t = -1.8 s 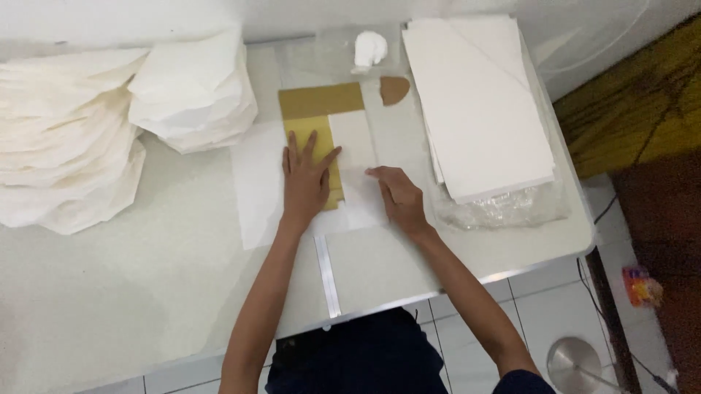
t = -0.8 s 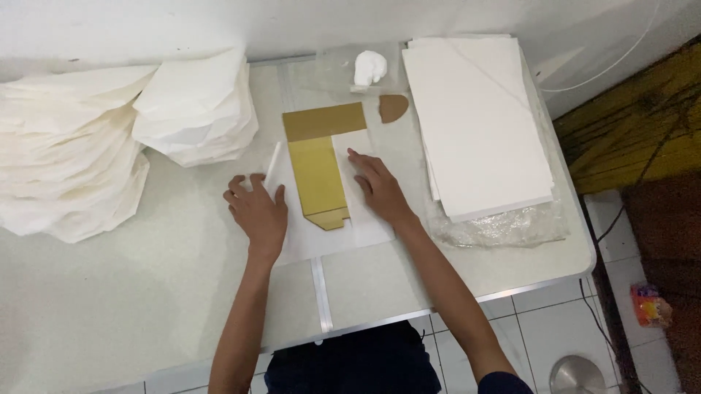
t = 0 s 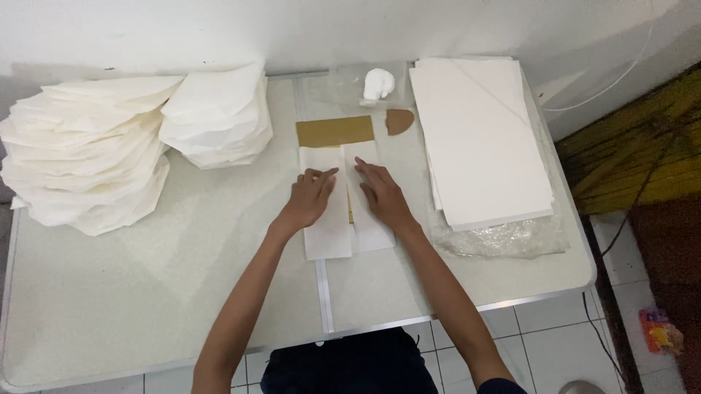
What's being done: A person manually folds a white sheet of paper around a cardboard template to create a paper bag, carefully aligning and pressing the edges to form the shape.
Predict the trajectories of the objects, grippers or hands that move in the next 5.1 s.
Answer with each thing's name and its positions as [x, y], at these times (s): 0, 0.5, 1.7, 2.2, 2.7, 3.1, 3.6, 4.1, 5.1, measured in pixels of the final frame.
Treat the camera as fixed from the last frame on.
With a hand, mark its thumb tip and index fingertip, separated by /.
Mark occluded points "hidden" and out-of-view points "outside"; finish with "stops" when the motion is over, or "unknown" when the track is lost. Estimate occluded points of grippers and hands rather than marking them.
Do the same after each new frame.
left hand: [333, 178]/[337, 173] [351, 193]/[338, 161] [330, 146]/[324, 146] [333, 148]/[324, 147] [347, 189]/[334, 158] [343, 264]/[350, 220] [343, 251]/[347, 241] [349, 251]/[351, 244] [339, 183]/[332, 157]
right hand: [364, 184]/[356, 159] [363, 184]/[356, 162] [356, 166]/[353, 134] [355, 167]/[351, 135] [355, 167]/[352, 135] [354, 166]/[352, 137] [354, 167]/[350, 139] [354, 167]/[351, 138] [352, 171]/[349, 145]

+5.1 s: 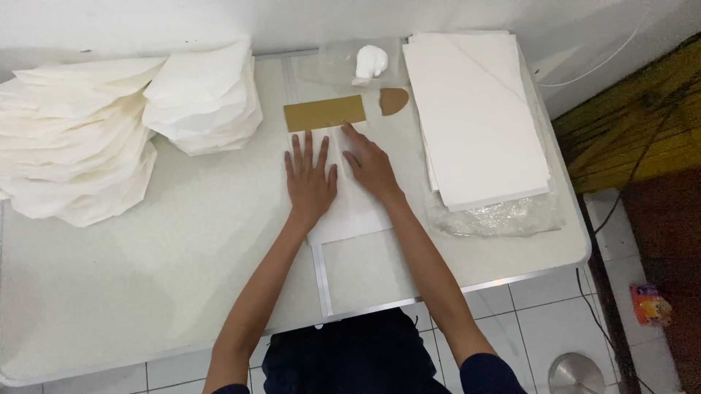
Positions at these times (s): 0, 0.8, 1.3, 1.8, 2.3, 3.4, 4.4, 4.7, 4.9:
left hand: [334, 165]/[326, 138] [331, 154]/[322, 133] [322, 126]/[318, 125] [327, 127]/[323, 124] [328, 125]/[323, 123] [340, 165]/[335, 148] [346, 181]/[342, 152] [350, 190]/[343, 158] [343, 176]/[336, 147]
right hand: [347, 152]/[343, 124] [346, 153]/[345, 120] [346, 154]/[345, 118] [345, 155]/[345, 119] [346, 154]/[346, 118] [343, 164]/[339, 126] [345, 183]/[347, 143] [355, 169]/[349, 143] [356, 170]/[351, 143]

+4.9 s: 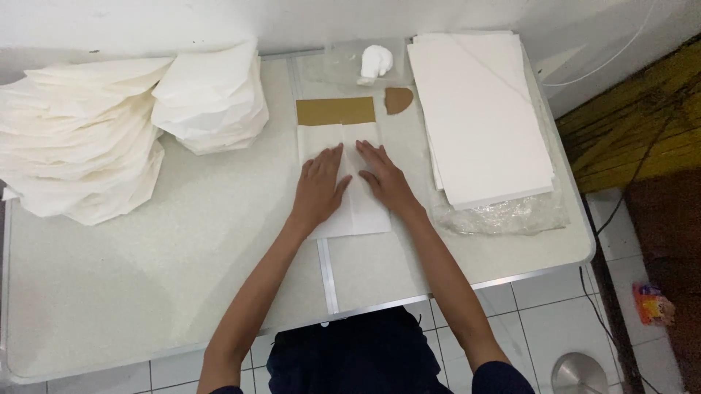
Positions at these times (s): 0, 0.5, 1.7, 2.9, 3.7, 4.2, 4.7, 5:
left hand: [348, 177]/[341, 148] [345, 157]/[342, 131] [343, 243]/[333, 198] [350, 232]/[351, 223] [350, 230]/[351, 226] [355, 235]/[349, 207] [346, 227]/[334, 201] [334, 188]/[335, 197]
right hand: [361, 171]/[356, 144] [362, 170]/[359, 140] [368, 229]/[349, 187] [359, 233]/[350, 192] [357, 234]/[358, 191] [368, 226]/[357, 180] [371, 212]/[348, 167] [364, 198]/[349, 148]

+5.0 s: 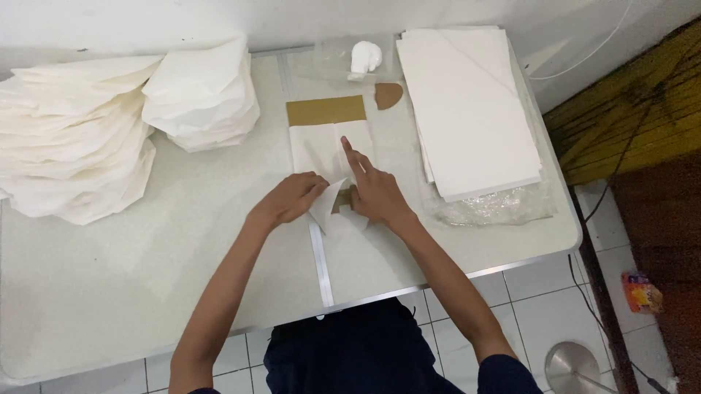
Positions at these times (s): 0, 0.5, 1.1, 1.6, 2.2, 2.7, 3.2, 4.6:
left hand: [326, 182]/[328, 191] [328, 222]/[321, 194] [328, 232]/[317, 205] [334, 235]/[303, 206] [321, 227]/[308, 206] [317, 221]/[317, 209] [333, 218]/[320, 209] [320, 211]/[320, 195]
right hand: [357, 190]/[341, 141] [359, 199]/[352, 137] [359, 220]/[341, 168] [372, 222]/[348, 162] [375, 219]/[348, 162] [367, 214]/[344, 162] [382, 209]/[373, 143] [364, 204]/[370, 159]

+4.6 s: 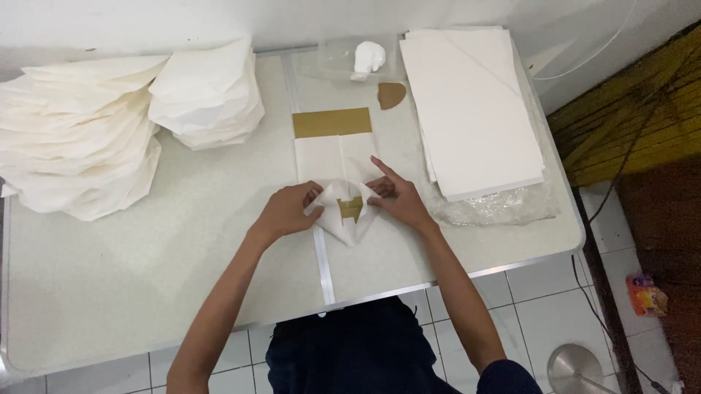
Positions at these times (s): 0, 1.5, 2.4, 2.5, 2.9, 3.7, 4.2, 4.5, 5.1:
left hand: [323, 210]/[323, 194] [357, 189]/[358, 163] [345, 193]/[345, 190] [348, 195]/[347, 191] [349, 196]/[350, 190] [346, 198]/[351, 188] [345, 195]/[350, 190] [351, 201]/[353, 196] [352, 199]/[354, 194]
right hand: [367, 202]/[373, 158] [368, 201]/[365, 171] [363, 203]/[359, 186] [363, 204]/[359, 186] [363, 204]/[359, 188] [357, 202]/[356, 180] [358, 201]/[355, 185] [360, 201]/[355, 183] [360, 203]/[359, 170]

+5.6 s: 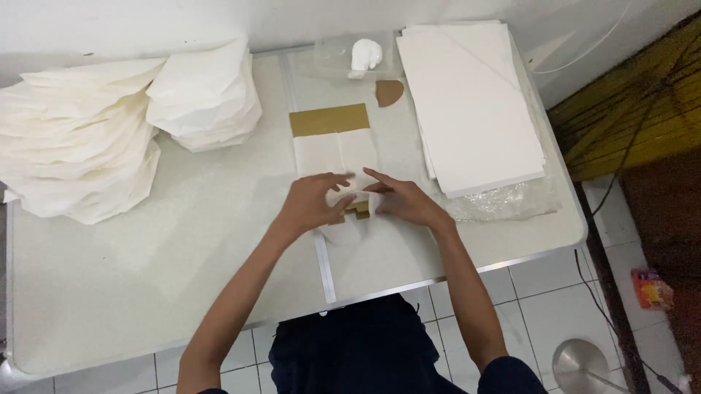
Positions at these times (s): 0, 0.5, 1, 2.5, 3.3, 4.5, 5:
left hand: [350, 199]/[353, 178] [314, 227]/[329, 191] [321, 213]/[318, 191] [317, 214]/[325, 188] [322, 211]/[319, 192] [328, 207]/[329, 130] [328, 201]/[324, 127]
right hand: [376, 215]/[366, 169] [361, 209]/[356, 169] [358, 210]/[354, 174] [358, 208]/[354, 179] [353, 200]/[356, 165] [343, 187]/[353, 144] [331, 171]/[357, 122]

